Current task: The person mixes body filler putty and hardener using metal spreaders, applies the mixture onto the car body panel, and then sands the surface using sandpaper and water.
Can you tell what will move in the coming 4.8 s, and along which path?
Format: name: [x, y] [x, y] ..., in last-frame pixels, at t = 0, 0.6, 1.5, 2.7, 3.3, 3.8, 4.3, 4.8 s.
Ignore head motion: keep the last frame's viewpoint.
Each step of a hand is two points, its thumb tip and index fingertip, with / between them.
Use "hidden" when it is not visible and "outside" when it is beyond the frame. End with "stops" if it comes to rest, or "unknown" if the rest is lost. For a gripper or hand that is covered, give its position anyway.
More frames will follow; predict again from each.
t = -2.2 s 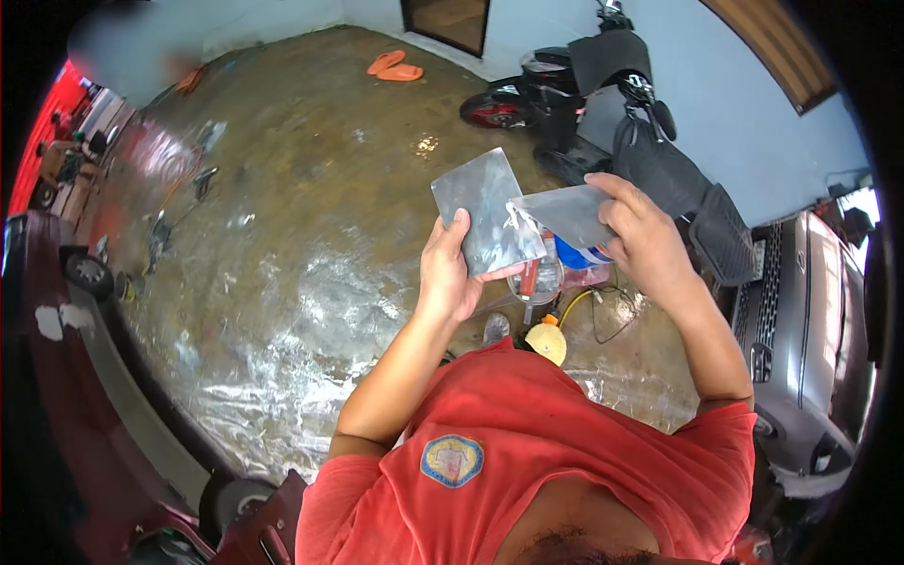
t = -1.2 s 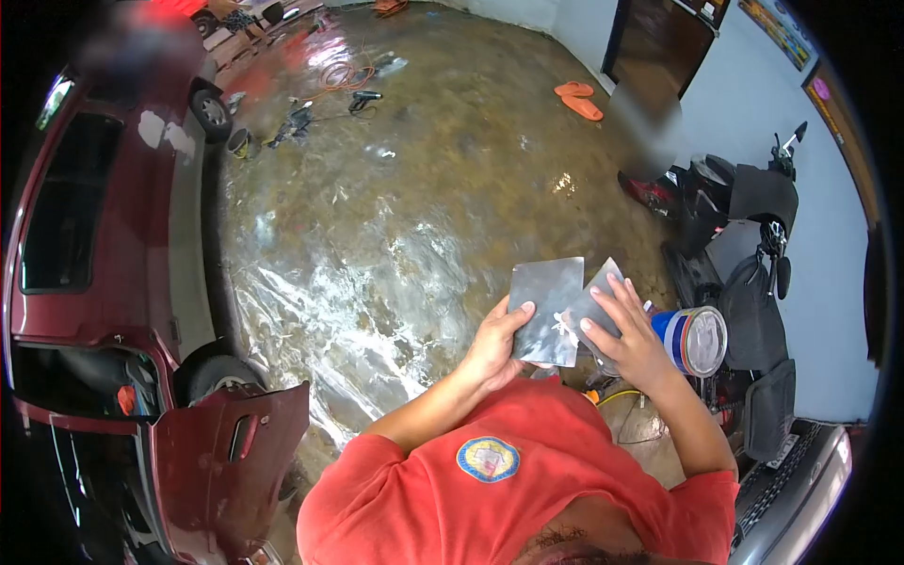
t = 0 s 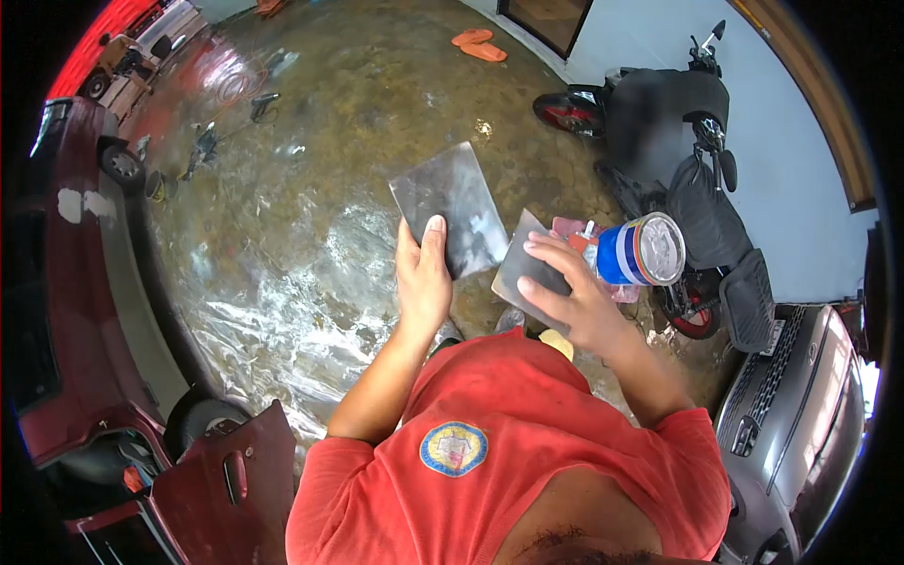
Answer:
dark metal spreader: [451, 210] [487, 241] [479, 250] [470, 221] [521, 220] [530, 229] [495, 210] [529, 236]
light metal spreader: [534, 270] [564, 222] [546, 233] [566, 249] [578, 266] [584, 235] [554, 284] [596, 232]
left hand: [435, 219]/[435, 202] [462, 233]/[481, 233] [464, 252]/[464, 235] [459, 231]/[447, 213] [515, 221]/[509, 210] [520, 239]/[523, 232] [494, 223]/[482, 207] [517, 236]/[509, 221]
right hand: [535, 307]/[513, 288] [557, 248]/[549, 226] [552, 257]/[525, 230] [566, 268]/[566, 231] [569, 284]/[575, 246] [591, 268]/[568, 240] [536, 327]/[530, 311] [607, 241]/[599, 220]

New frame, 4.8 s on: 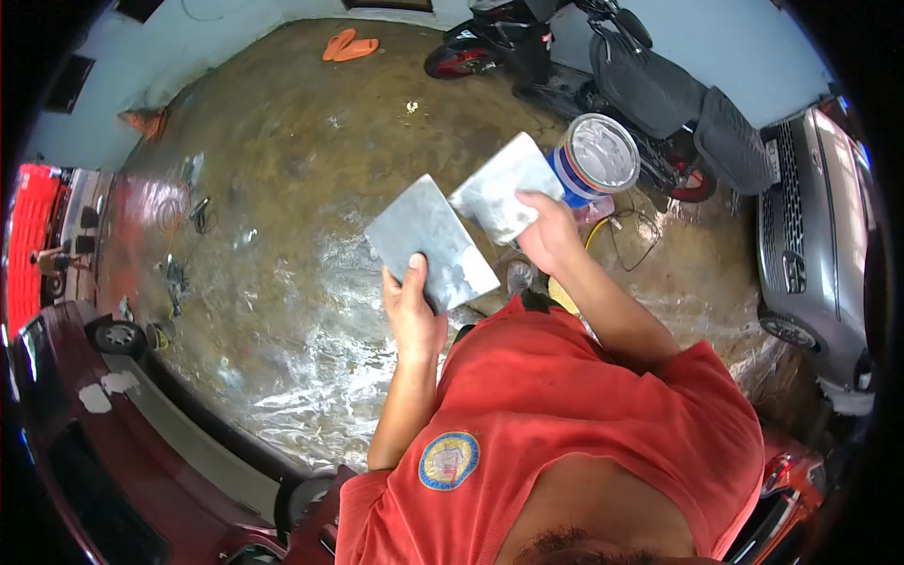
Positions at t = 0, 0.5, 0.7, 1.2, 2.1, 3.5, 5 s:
dark metal spreader: [431, 244] [473, 266] [449, 262] [455, 238] [439, 262] [420, 247] [310, 310]
light metal spreader: [507, 189] [532, 160] [642, 122] [620, 137] hidden [499, 253] [367, 338]
left hand: [415, 256]/[407, 239] [455, 274]/[446, 253] [436, 270]/[424, 254] [447, 236]/[430, 235] [429, 264]/[416, 266] [405, 256]/[411, 237] [296, 324]/[298, 304]
right hand: [522, 193]/[505, 173] [557, 154]/[529, 147] [641, 145]/[640, 126] [628, 134]/[625, 127] [590, 156]/[589, 157] [533, 283]/[480, 275] [413, 359]/[343, 382]

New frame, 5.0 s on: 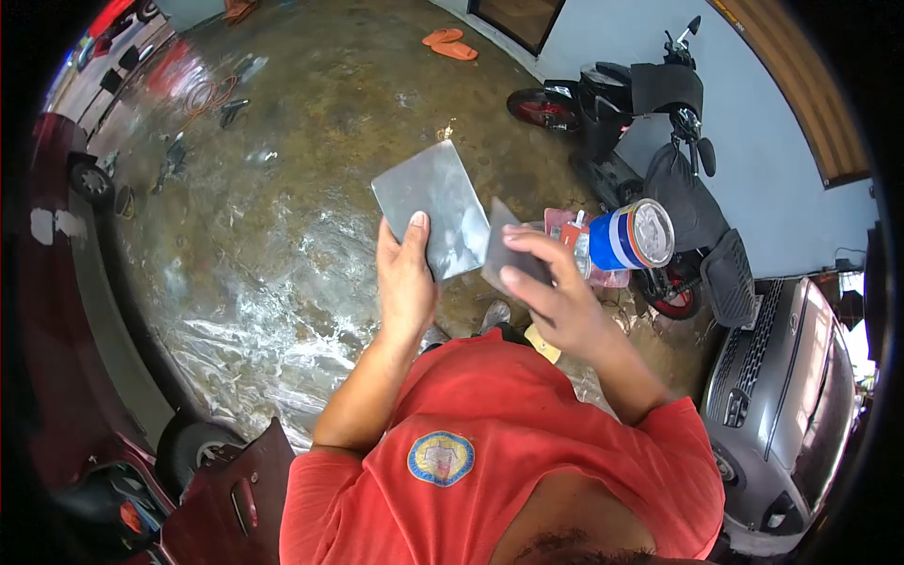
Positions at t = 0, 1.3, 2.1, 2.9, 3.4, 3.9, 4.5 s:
dark metal spreader: [435, 209] [440, 202] [474, 241] [493, 248] [511, 245] [523, 241] [514, 234]
light metal spreader: [516, 254] [567, 247] [537, 232] [494, 190] [512, 184] [529, 179] [512, 174]
red hardener tube: [569, 237] [569, 237] [569, 237] [568, 242] [609, 242] [613, 257] [592, 262]
left hand: [417, 213]/[419, 199] [424, 198]/[432, 183] [457, 241]/[452, 227] [485, 252]/[476, 242] [504, 246]/[491, 238] [515, 243]/[514, 234] [507, 237]/[507, 229]
right hand: [522, 301]/[496, 278] [586, 235]/[570, 210] [537, 246]/[529, 231] [558, 244]/[582, 228] [614, 215]/[592, 212] [613, 230]/[601, 228] [583, 241]/[579, 229]

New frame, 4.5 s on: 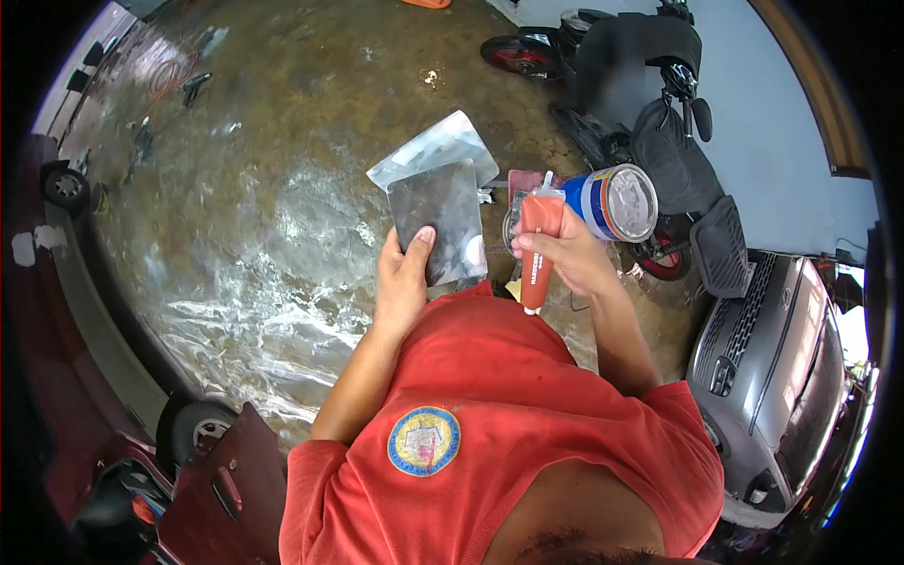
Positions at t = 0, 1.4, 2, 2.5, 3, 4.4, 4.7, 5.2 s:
dark metal spreader: [438, 222] [463, 241] [456, 248] [424, 251] [315, 273] [108, 134] [91, 154] [68, 188]
light metal spreader: [435, 150] [451, 167] [453, 174] [434, 184] [317, 212] [130, 94] [119, 127] [78, 154]
red hardener tube: [538, 251] [527, 273] [514, 264] [533, 260] [539, 212] hidden hidden hidden
left hand: [427, 229]/[432, 215] [441, 251]/[449, 228] [443, 258]/[446, 234] [411, 248]/[420, 232] [300, 281]/[303, 265] [104, 138]/[109, 137] [88, 157]/[91, 157] [64, 193]/[68, 194]
right hand: [527, 226]/[526, 209] [505, 253]/[504, 259] [496, 252]/[503, 262] [532, 234]/[518, 228] [540, 191]/[547, 189] [140, 91]/[128, 104] [129, 122]/[118, 138] [89, 147]/[72, 164]

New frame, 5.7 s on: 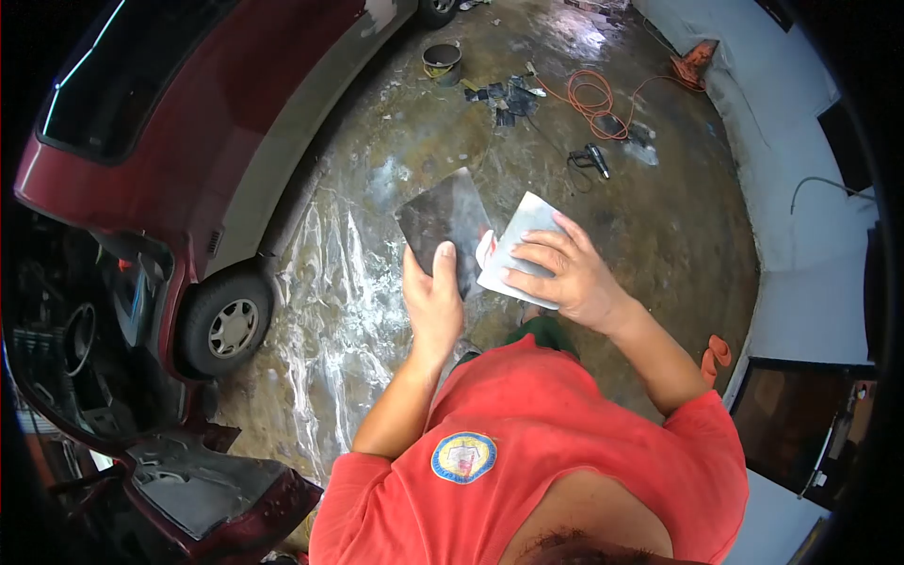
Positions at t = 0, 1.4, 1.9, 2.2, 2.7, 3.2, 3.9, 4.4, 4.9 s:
dark metal spreader: [446, 229] [443, 256] [433, 272] [419, 270] [419, 261] [431, 289] [421, 275] [366, 336] [321, 380]
light metal spreader: [527, 250] [507, 280] [519, 270] [524, 270] [493, 313] [527, 268] [475, 326] [433, 309] [383, 366]
left hand: [447, 244]/[436, 226] [442, 274]/[438, 251] [421, 278]/[418, 257] [412, 279]/[407, 260] [419, 275]/[408, 252] [420, 294]/[416, 270] [414, 290]/[398, 259] [355, 345]/[348, 325] [322, 395]/[303, 373]
right hand: [539, 290]/[508, 280] [525, 314]/[495, 309] [533, 297]/[498, 281] [531, 302]/[498, 298] [507, 349]/[479, 346] [539, 295]/[508, 285] [494, 353]/[471, 351] [467, 315]/[416, 323] [410, 370]/[381, 382]

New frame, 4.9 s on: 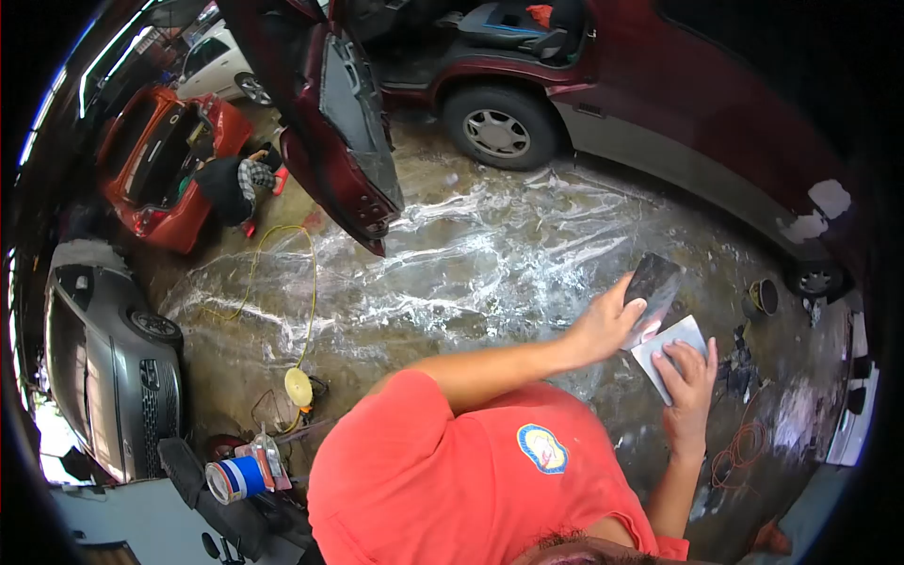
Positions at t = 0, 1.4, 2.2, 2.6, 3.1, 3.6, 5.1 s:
dark metal spreader: [648, 298] [680, 345] [674, 322] [680, 336] [686, 317] [676, 339] [698, 340]
light metal spreader: [672, 357] [703, 380] [702, 378] [710, 384] [678, 398] [702, 404] [707, 405]
left hand: [642, 302]/[641, 274] [675, 346]/[681, 327] [671, 322]/[674, 306] [679, 334]/[684, 324] [680, 321]/[683, 302] [673, 339]/[678, 321] [696, 345]/[701, 327]
right hand: [667, 380]/[660, 358] [694, 400]/[696, 375] [688, 404]/[688, 378] [693, 402]/[693, 381] [657, 420]/[666, 399] [686, 425]/[688, 401] [689, 424]/[693, 402]

